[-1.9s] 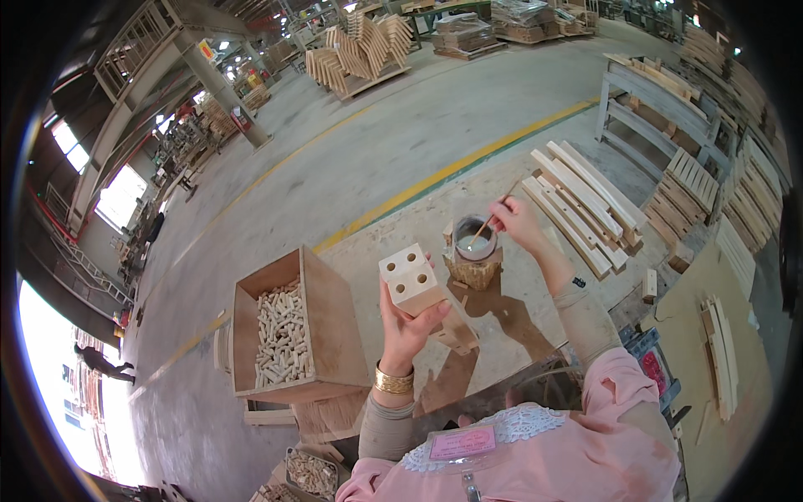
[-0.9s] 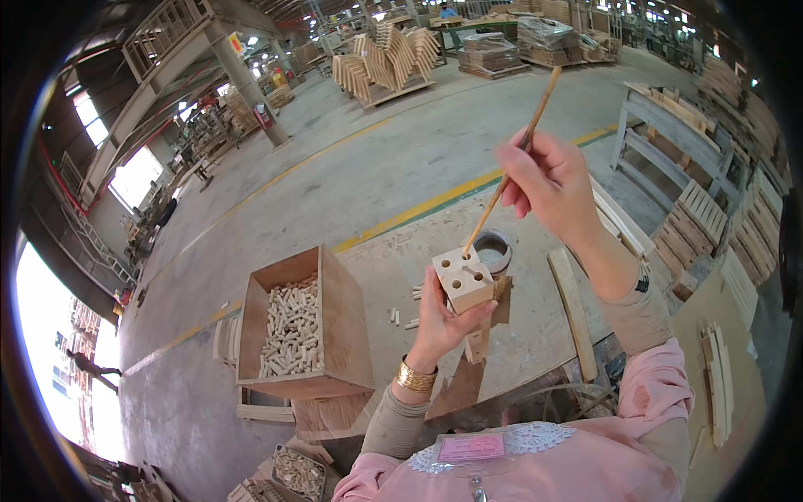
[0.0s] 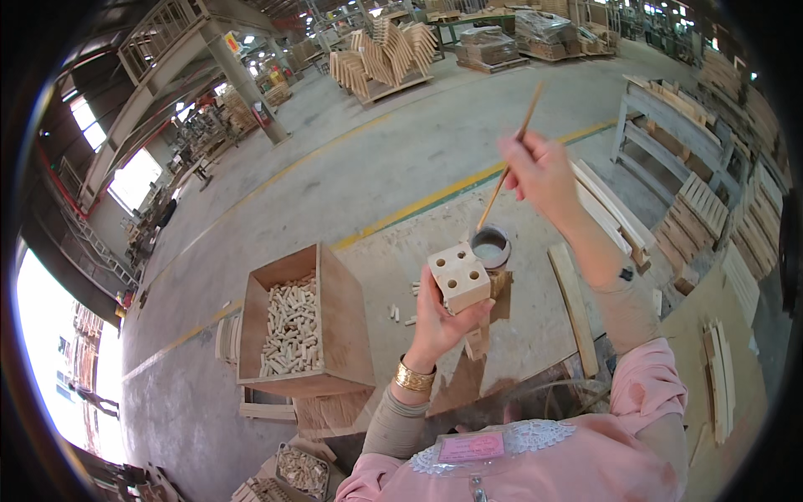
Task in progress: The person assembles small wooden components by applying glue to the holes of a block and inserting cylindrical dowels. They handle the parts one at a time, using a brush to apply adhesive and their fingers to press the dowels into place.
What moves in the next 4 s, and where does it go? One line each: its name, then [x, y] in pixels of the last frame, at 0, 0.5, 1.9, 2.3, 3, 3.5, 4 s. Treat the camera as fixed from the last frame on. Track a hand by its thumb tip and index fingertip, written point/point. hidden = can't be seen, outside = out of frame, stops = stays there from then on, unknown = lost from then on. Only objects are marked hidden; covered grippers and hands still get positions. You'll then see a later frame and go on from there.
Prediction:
thin wooden glue brush: [512, 158] [497, 216] [430, 164] [486, 165] [510, 212] [498, 147] [452, 156]
bundle of drilled wooden rails: [462, 285] [452, 285] [463, 277] [449, 282] [444, 277] [452, 272] [451, 272]
left hand: [490, 304]/[455, 260] [482, 304]/[448, 259] [492, 295]/[456, 252] [479, 298]/[445, 259] [475, 294]/[440, 255] [482, 289]/[447, 251] [481, 291]/[446, 252]
right hand: [499, 148]/[500, 164] [492, 211]/[493, 219] [411, 182]/[431, 185] [475, 157]/[484, 170] [512, 193]/[509, 208] [486, 130]/[486, 156] [442, 170]/[456, 180]

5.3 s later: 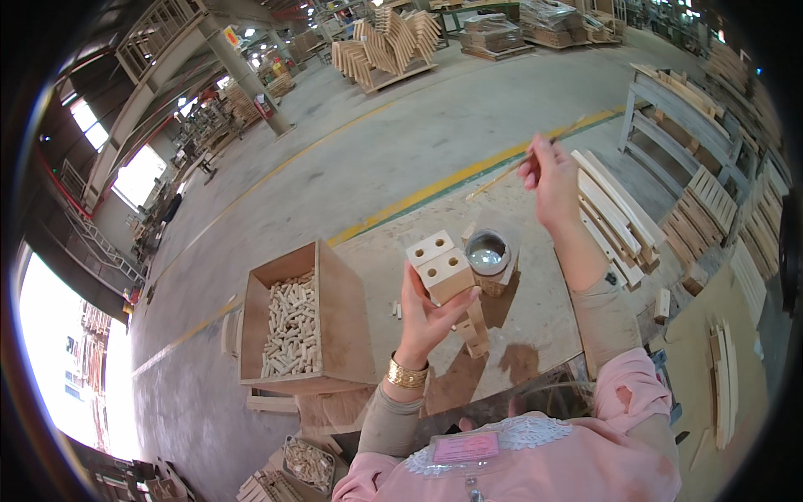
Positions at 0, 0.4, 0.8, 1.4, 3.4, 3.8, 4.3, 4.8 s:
thin wooden glue brush: [527, 157] [468, 158] [415, 180] [488, 168] [463, 224] stops
bundle of drilled wooden rails: [444, 275] [454, 273] [454, 277] [405, 294] [359, 343] [346, 349] [338, 357] [353, 339]
small wooden dowel: hidden hidden hidden hidden [331, 323] [329, 313] [314, 323] [335, 304]
small wooden dowel: hidden hidden hidden hidden hidden hidden [415, 308] [295, 294]
left hand: [476, 293]/[441, 253] [483, 293]/[447, 251] [485, 292]/[447, 250] [440, 306]/[397, 268] [390, 351]/[346, 324] [381, 356]/[337, 328] [376, 363]/[326, 329] [383, 350]/[341, 324]
right hand: [536, 135]/[528, 155] [443, 163]/[454, 181] [394, 216]/[422, 213] [479, 167]/[489, 177] [324, 315]/[328, 309] [321, 300]/[323, 290] [414, 318]/[415, 313] [304, 285]/[302, 285]

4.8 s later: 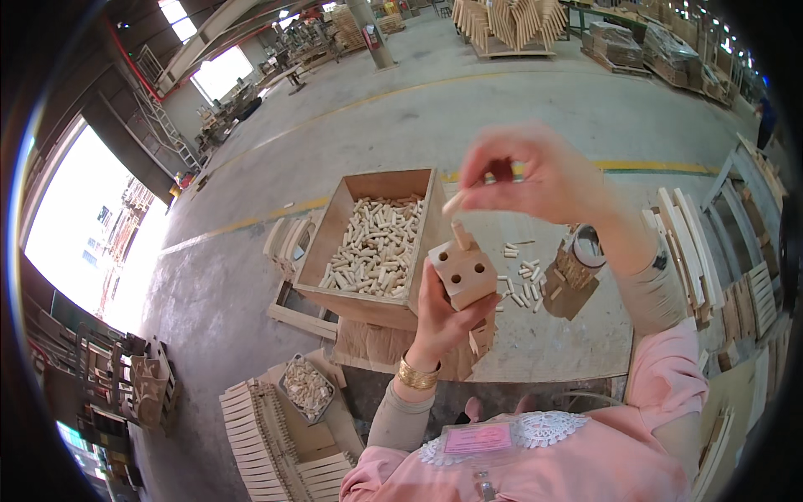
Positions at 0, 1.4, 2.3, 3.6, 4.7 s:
bundle of drilled wooden rails: [465, 277] [473, 269] [484, 277] [429, 284] [440, 267]
long wooden striking bar: hidden [664, 306] [535, 219] [634, 304] [634, 304]
small wooden dowel: [460, 235] [470, 219] hidden [412, 246] [433, 220]
small wooden dowel: [453, 205] [447, 229] [462, 240] [389, 255] [414, 232]
small wooden dowel: hidden hidden hidden [500, 247] [441, 223]
left hand: [493, 299]/[458, 257] [498, 288]/[467, 245] [500, 299]/[479, 246] [456, 302]/[425, 256] [467, 278]/[436, 240]
right hand: [469, 199]/[464, 198] [656, 329]/[664, 323] [622, 267]/[615, 208] [498, 257]/[498, 253] [451, 231]/[441, 216]

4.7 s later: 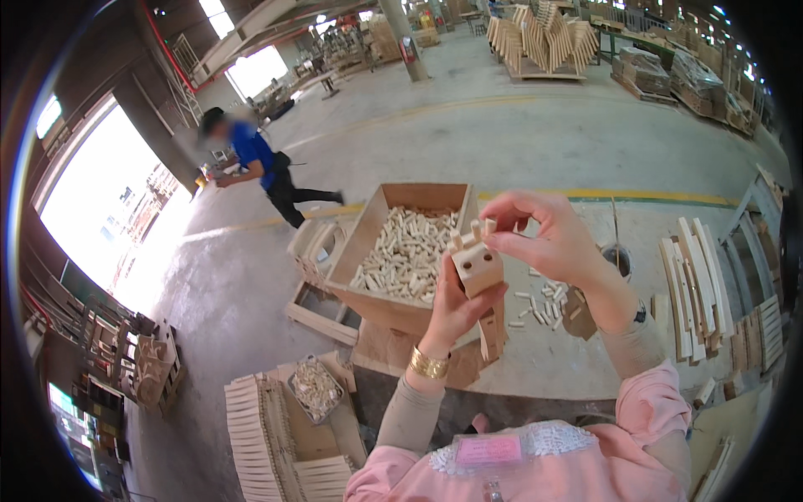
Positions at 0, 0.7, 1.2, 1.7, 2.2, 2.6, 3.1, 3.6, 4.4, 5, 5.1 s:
bundle of drilled wooden rails: [478, 274] [475, 272] [444, 300] [452, 293] [487, 276] [495, 281] [484, 276] [493, 266] [482, 272] [461, 303] [491, 318]
long wooden striking bar: [652, 322] [652, 322] [652, 322] [652, 322] hidden hidden hidden [665, 347] [528, 152] [678, 302] [656, 338]
small wooden dowel: [488, 230] [474, 238] [405, 295] [428, 277] hidden hidden hidden [490, 236] [496, 243] hidden hidden
small wooden dowel: hidden hidden [475, 275] [477, 264] [475, 255] [489, 260] [480, 251] [473, 244] [476, 254] hidden hidden
left hand: [502, 286]/[476, 249] [496, 285]/[470, 246] [454, 320]/[425, 274] [474, 310]/[443, 268] [517, 281]/[484, 250] [525, 287]/[494, 251] [486, 280]/[466, 247] [508, 279]/[486, 241] [507, 282]/[484, 248] [460, 269]/[445, 232] [472, 265]/[465, 222]
right hand: [496, 238]/[489, 223] [498, 231]/[490, 217] [494, 285]/[493, 278] [475, 267]/[477, 261] [487, 246]/[481, 240] [499, 261]/[496, 254] [581, 235]/[581, 202] [661, 362]/[670, 358] [593, 292]/[613, 237] [660, 333]/[676, 326] [646, 362]/[658, 365]

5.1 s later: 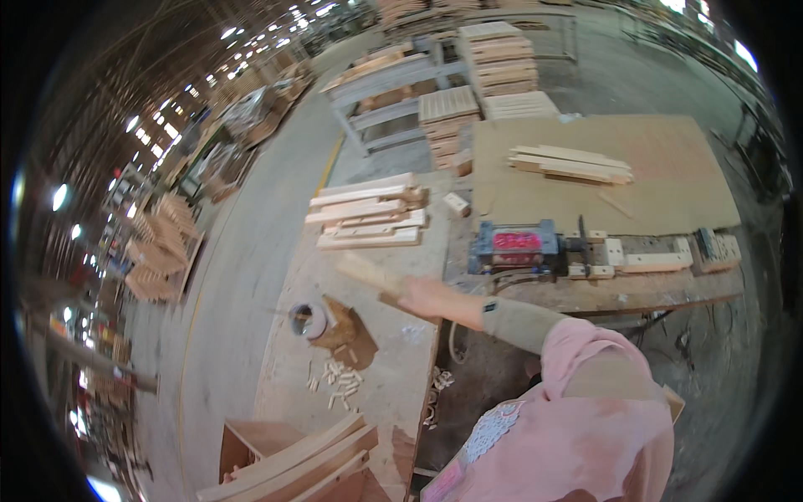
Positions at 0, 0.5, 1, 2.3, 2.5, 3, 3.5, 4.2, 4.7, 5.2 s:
bundle of drilled wooden rails: [295, 464] [609, 171] [602, 108] [536, 172] stops
long wooden striking bar: [383, 281] [398, 338] stops
curved two-hole wooden rail: hidden hidden hidden [368, 186] [362, 188] [328, 190] [314, 225] [289, 429] [290, 410] [279, 408]
curved two-hole wooden rail: hidden hidden hidden [364, 198] [358, 200] [329, 210] [328, 224] [323, 396] [320, 402] [311, 416]
left hand: [250, 467]/[228, 454] [399, 215]/[394, 184] [538, 115]/[535, 114] [443, 333]/[443, 326] [431, 389]/[432, 383] [401, 382]/[403, 377] [377, 254]/[313, 247] [296, 409]/[282, 424] [295, 401]/[281, 408] [321, 401]/[287, 406]
right hand: [398, 296]/[409, 278] [552, 276]/[504, 195] [610, 164]/[592, 115] [461, 179]/[452, 158] [405, 214]/[398, 195] [358, 186]/[361, 178] [327, 184]/[319, 174] [308, 383]/[285, 384] [309, 386]/[289, 392] [306, 407]/[294, 414]

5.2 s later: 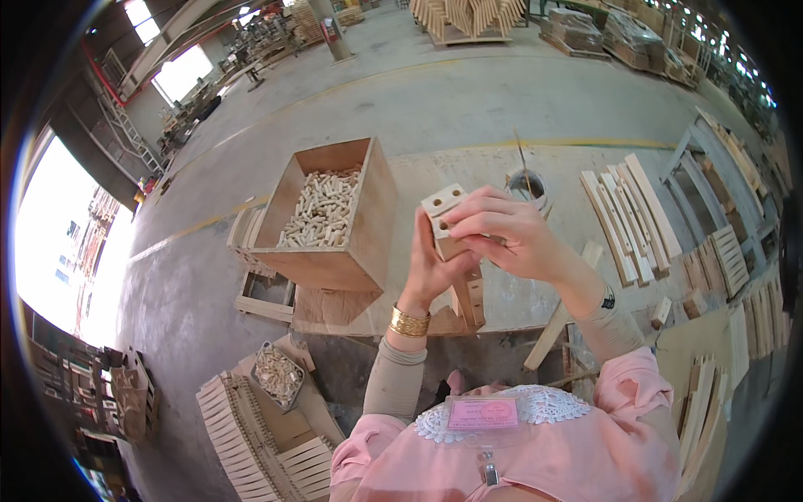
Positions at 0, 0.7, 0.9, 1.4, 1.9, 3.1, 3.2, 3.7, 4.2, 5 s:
thin wooden glue brush: [523, 163] [522, 155] [530, 162] [545, 162] [561, 162] [493, 97] [497, 98] [566, 90] [541, 168] [560, 170]
curved two-hole wooden rail: [447, 205] [418, 210] [443, 202] [468, 199] [469, 195] [479, 195] [479, 195] [475, 191] [466, 195] [476, 190]
curved two-hole wooden rail: [457, 245] [433, 236] [456, 230] [479, 229] [481, 222] [495, 220] [494, 220] [487, 218] [476, 222] [486, 218]
left hand: [473, 247]/[448, 210] [458, 246]/[417, 211] [478, 240]/[442, 204] [497, 238]/[465, 203] [500, 232]/[471, 201] [511, 233]/[483, 196] [509, 232]/[482, 197] [505, 232]/[477, 197] [498, 234]/[465, 200] [504, 230]/[474, 198]
right hand: [469, 239]/[460, 231] [514, 148]/[525, 153] [524, 153]/[529, 165] [541, 153]/[538, 167] [566, 150]/[564, 162] [479, 121]/[506, 130] [480, 121]/[505, 128] [544, 109]/[543, 115] [534, 168]/[532, 174] [566, 161]/[562, 169]

